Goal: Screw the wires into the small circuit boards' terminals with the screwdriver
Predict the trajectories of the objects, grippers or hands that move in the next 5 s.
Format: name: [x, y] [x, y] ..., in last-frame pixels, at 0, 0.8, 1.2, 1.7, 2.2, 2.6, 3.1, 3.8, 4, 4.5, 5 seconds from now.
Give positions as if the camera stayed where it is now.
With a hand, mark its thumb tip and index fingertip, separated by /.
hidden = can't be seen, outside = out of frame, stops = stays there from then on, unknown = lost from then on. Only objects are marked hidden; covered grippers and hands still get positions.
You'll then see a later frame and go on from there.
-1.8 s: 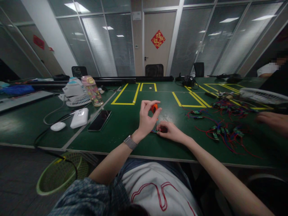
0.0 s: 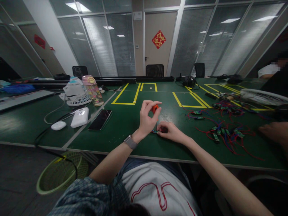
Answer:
orange and black screwdriver: [156, 112] hidden hidden [160, 107] [160, 112] stops
left hand: [159, 108]/[161, 104] [162, 112]/[162, 99] [162, 112]/[161, 99] [165, 114]/[165, 100] [160, 108]/[165, 102] [160, 107]/[162, 104] [163, 109]/[164, 105] [162, 109]/[162, 105] [157, 108]/[163, 102] [162, 109]/[164, 103] [163, 109]/[163, 104]

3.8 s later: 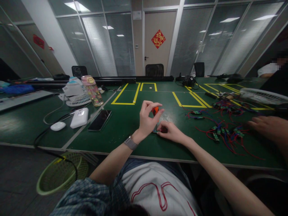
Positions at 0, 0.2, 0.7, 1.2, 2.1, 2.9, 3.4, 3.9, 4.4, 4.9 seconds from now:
left hand: [162, 109]/[162, 105] [156, 108]/[163, 102] [161, 109]/[164, 103] [162, 109]/[163, 104] [158, 108]/[163, 103] [161, 108]/[160, 104] [156, 106]/[160, 104] [156, 106]/[161, 101] [160, 108]/[161, 103] [161, 109]/[161, 102]

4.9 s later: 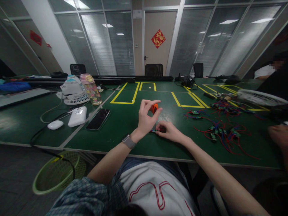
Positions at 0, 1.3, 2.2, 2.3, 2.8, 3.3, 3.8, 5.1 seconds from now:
orange and black screwdriver: [155, 112] [155, 110] [155, 109] [155, 109] [154, 109] [149, 107] stops
left hand: [160, 108]/[161, 102] [159, 107]/[161, 99] [159, 107]/[161, 99] [159, 107]/[160, 99] [158, 107]/[159, 99] [152, 103]/[151, 94] [152, 103]/[152, 95] [156, 106]/[157, 100]

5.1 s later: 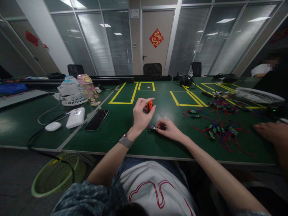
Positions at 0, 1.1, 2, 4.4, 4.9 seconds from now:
left hand: [154, 106]/[155, 99] [148, 102]/[148, 95] [150, 103]/[151, 96] stops
right hand: [157, 130]/[156, 129] [156, 131]/[155, 131] [157, 132]/[155, 131] [196, 101]/[197, 98] [193, 108]/[189, 108]

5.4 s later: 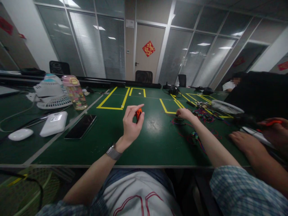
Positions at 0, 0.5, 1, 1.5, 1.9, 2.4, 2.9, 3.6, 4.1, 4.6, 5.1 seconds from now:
orange and black screwdriver: [139, 115] [136, 112] [134, 111] [140, 115] [142, 117] [144, 117] [145, 117] [144, 118] stops
small green circuit board with wires: hidden [156, 113] [141, 134] stops
left hand: [143, 113]/[143, 106] [140, 111]/[141, 104] [138, 109]/[137, 102] [145, 113]/[145, 106] [146, 114]/[147, 108] [147, 114]/[150, 108] [147, 113]/[151, 109] [151, 114]/[149, 112] [147, 110]/[149, 109] stops

